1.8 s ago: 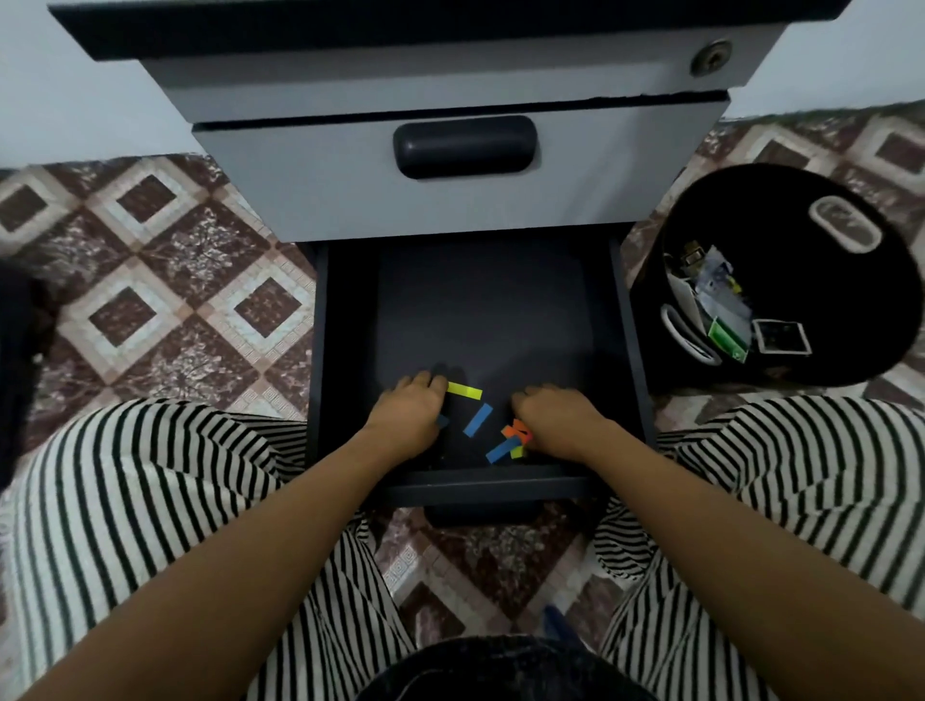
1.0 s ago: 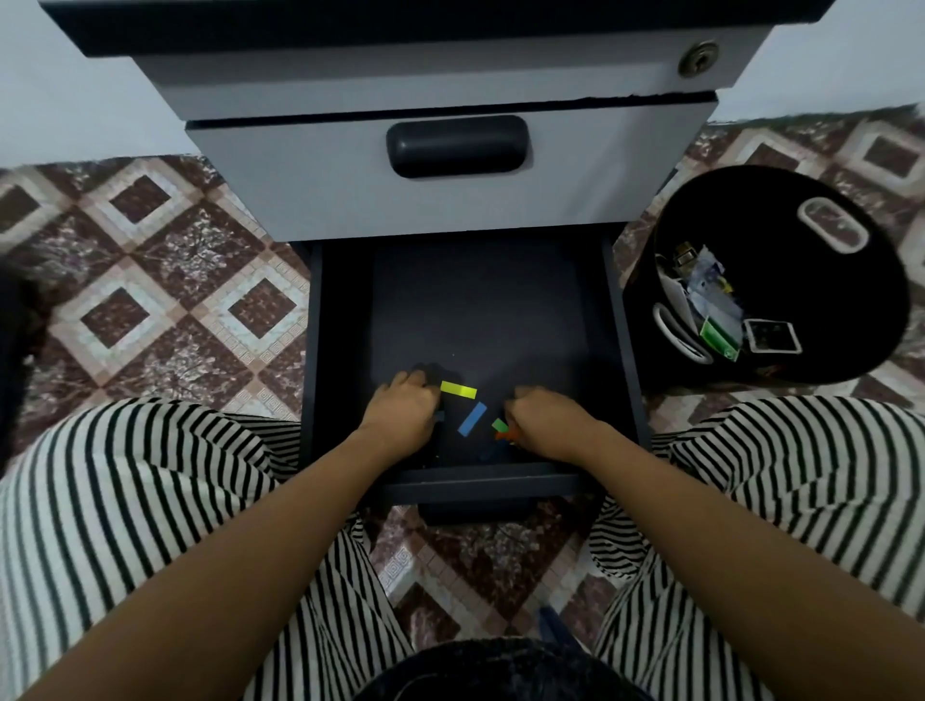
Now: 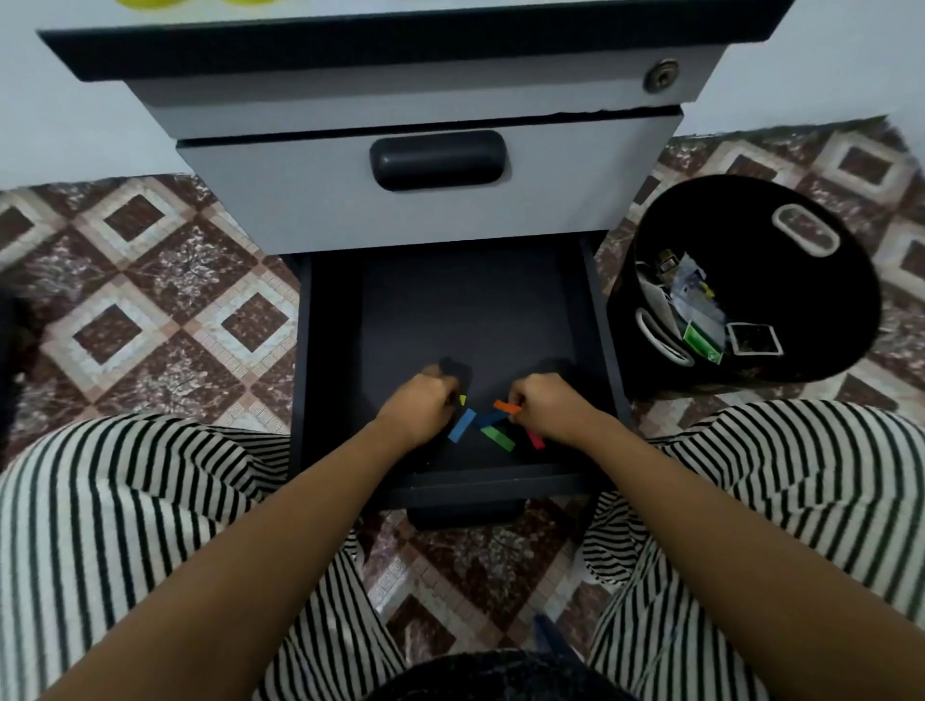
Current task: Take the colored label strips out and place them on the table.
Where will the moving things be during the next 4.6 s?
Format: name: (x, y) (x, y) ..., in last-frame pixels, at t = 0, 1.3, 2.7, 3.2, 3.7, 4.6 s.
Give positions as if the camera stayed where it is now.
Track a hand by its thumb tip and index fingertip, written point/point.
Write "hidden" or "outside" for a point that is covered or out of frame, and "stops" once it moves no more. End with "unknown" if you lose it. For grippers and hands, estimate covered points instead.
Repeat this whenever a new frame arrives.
bunch of yellow and blue label strips: (461, 399) (475, 387) outside outside outside outside
bunch of orange and pink label strips: (510, 411) (515, 385) outside outside outside outside
left hand: (450, 400)/(451, 394) (475, 383)/(475, 384) outside outside outside (483, 349)/(489, 337)
right hand: (515, 413)/(517, 417) (509, 383)/(503, 384) outside outside outside (518, 351)/(506, 335)

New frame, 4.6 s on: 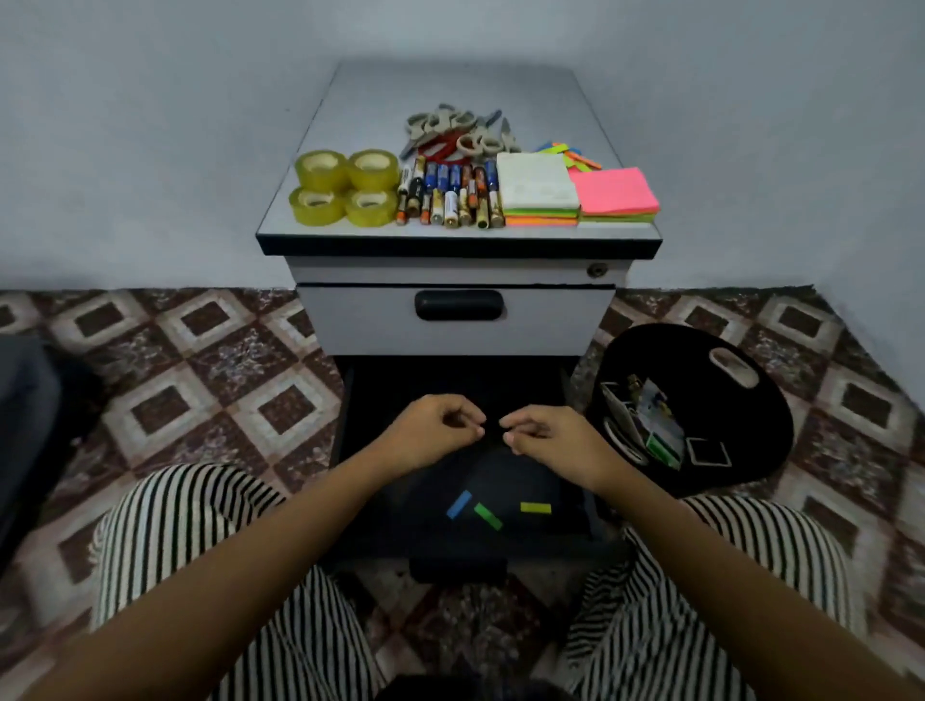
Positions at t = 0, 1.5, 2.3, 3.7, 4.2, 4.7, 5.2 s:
blue label strip: (458, 504) (455, 503) (456, 499) (526, 148) (533, 110) (546, 139) hidden
green and yellow label strips: (488, 516) (488, 519) hidden (549, 142) (569, 117) (557, 152) (559, 149)
left hand: (481, 434)/(485, 426) (451, 510)/(456, 483) (450, 510)/(457, 494) (521, 155)/(521, 160) (527, 113)/(525, 110) (546, 137)/(542, 127) (555, 123)/(557, 113)
right hand: (505, 437)/(497, 426) (482, 511)/(483, 499) (480, 510)/(478, 506) (559, 123)/(552, 109) (586, 98)/(573, 92) (566, 135)/(560, 126) (566, 118)/(562, 110)

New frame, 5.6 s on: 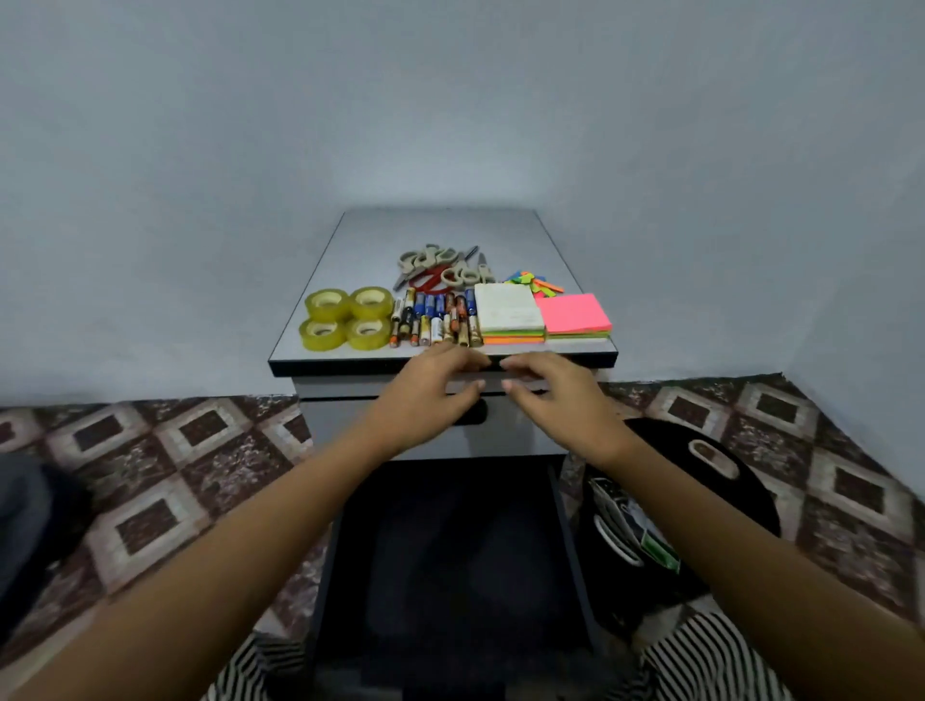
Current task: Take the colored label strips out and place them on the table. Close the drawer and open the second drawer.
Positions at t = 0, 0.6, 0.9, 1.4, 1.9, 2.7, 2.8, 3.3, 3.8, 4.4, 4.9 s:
dark-lined drawer with grey front: (454, 578) (454, 578) (456, 558) (458, 560) (454, 531) (453, 515) (452, 514) (450, 512) (447, 485) (448, 497) (448, 497)
left hand: (481, 381)/(487, 361) (444, 631)/(443, 618) outside/(445, 659) outside/(454, 642) (446, 597)/(444, 541) (417, 663)/(419, 567) (422, 657)/(424, 563) (426, 608)/(422, 542) (431, 541)/(426, 485) (436, 526)/(432, 477) (423, 419)/(435, 415)
right hand: (503, 381)/(498, 360) (453, 649)/(454, 625) (454, 699)/(455, 649) outside/(456, 639) (459, 592)/(461, 541) (481, 651)/(489, 575) (479, 666)/(490, 571) (478, 598)/(485, 532) (472, 531)/(477, 479) (462, 518)/(473, 472) (469, 414)/(459, 415)

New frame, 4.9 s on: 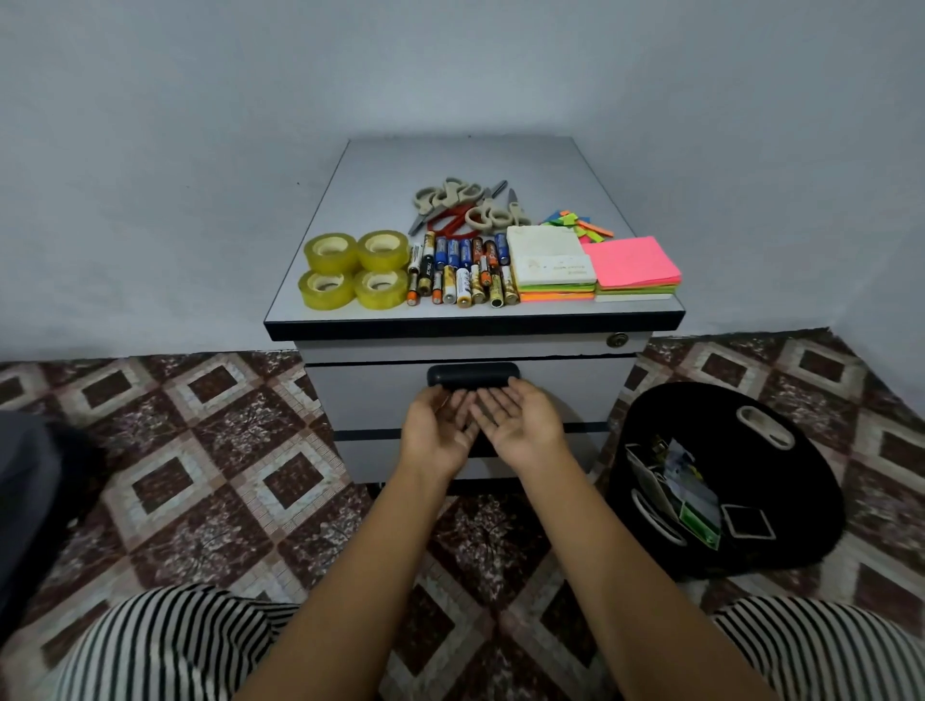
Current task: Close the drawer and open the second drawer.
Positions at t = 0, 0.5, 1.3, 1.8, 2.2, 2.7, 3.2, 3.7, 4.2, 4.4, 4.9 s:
grey drawer with cardboard compartments: (473, 393) (474, 397) (473, 403) (475, 412) (476, 440) (480, 474) (479, 496) (479, 511) (479, 524) stops
left hand: (447, 385)/(461, 382) (455, 397)/(467, 388) (443, 410)/(429, 384) (456, 404)/(440, 363) (454, 525)/(438, 475) (454, 577)/(433, 574) (446, 583)/(430, 582) (444, 617)/(422, 639) (447, 640)/(422, 663) (448, 645)/(423, 672) (461, 568)/(449, 568)
right hand: (500, 380)/(487, 380) (500, 386)/(485, 386) (498, 383)/(505, 360) (497, 395)/(503, 362) (502, 522)/(510, 476) (511, 544)/(514, 506) (511, 605)/(517, 570) (516, 626)/(521, 610) (512, 645)/(521, 639) (513, 645)/(525, 641) (492, 578)/(494, 565)

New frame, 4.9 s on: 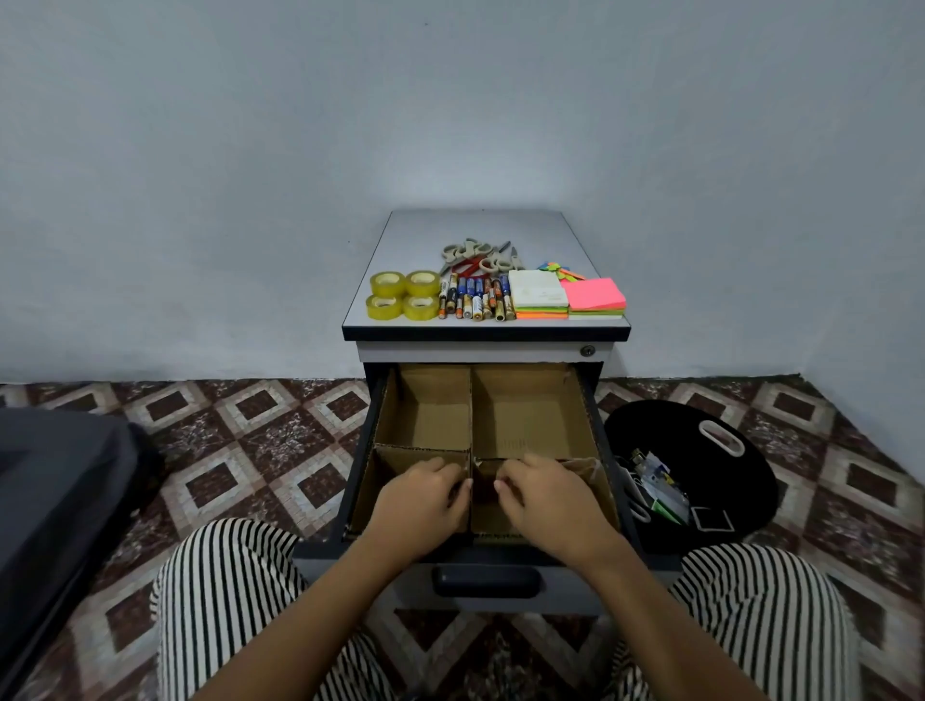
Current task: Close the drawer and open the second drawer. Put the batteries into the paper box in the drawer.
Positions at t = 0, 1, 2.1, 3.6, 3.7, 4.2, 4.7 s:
bronze battery: (487, 306) hidden hidden (460, 528) stops
white battery: (477, 308) (477, 308) (473, 311) (477, 464) (476, 463) (469, 460) (430, 508)
left hand: (473, 472)/(464, 480) (466, 322)/(461, 297) (459, 314)/(457, 306) (457, 517)/(461, 520) (457, 519)/(457, 525) (431, 448)/(436, 440) (397, 471)/(379, 426)
right hand: (493, 472)/(494, 473) (483, 317)/(478, 288) (484, 319)/(479, 309) (490, 449)/(487, 441) (490, 448)/(487, 441) (480, 446)/(478, 437) (423, 487)/(423, 491)

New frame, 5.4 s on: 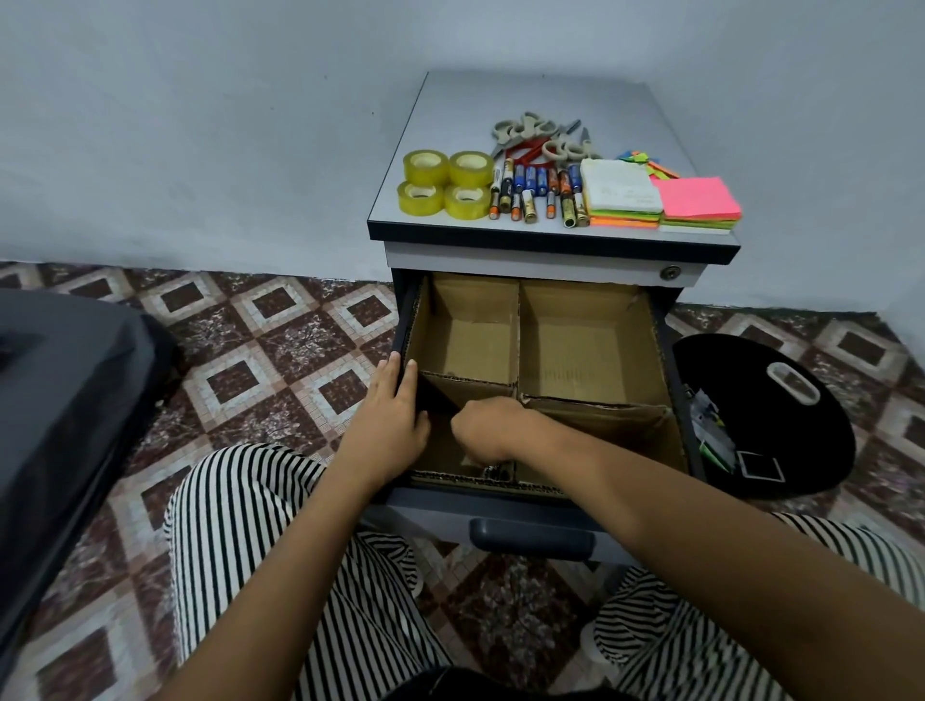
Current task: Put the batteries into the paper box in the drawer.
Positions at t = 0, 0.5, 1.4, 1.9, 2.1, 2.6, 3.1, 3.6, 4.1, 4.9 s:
slim dark battery with orange end: (516, 207) (516, 207) (516, 207) (518, 202) (520, 211) (505, 279) (470, 452) (480, 470) stops
yellow and silver battery: (529, 207) (529, 207) (529, 207) (531, 202) (532, 211) (540, 258) (504, 406) (507, 412) (506, 413) (495, 407)
left hand: (426, 404)/(407, 350) (423, 404)/(408, 349) (494, 227)/(496, 196) (506, 235)/(513, 204) (491, 244)/(507, 220) (497, 265)/(499, 253) (474, 430)/(478, 420) (479, 461)/(473, 452) (477, 459)/(476, 451) (495, 415)/(494, 409)
right hand: (471, 442)/(474, 443) (468, 439)/(473, 443) (543, 216)/(542, 191) (538, 233)/(535, 205) (540, 253)/(540, 230) (545, 251)/(543, 234) (515, 388)/(516, 370) (515, 393)/(514, 381) (516, 393)/(514, 381) (516, 395)/(509, 393)

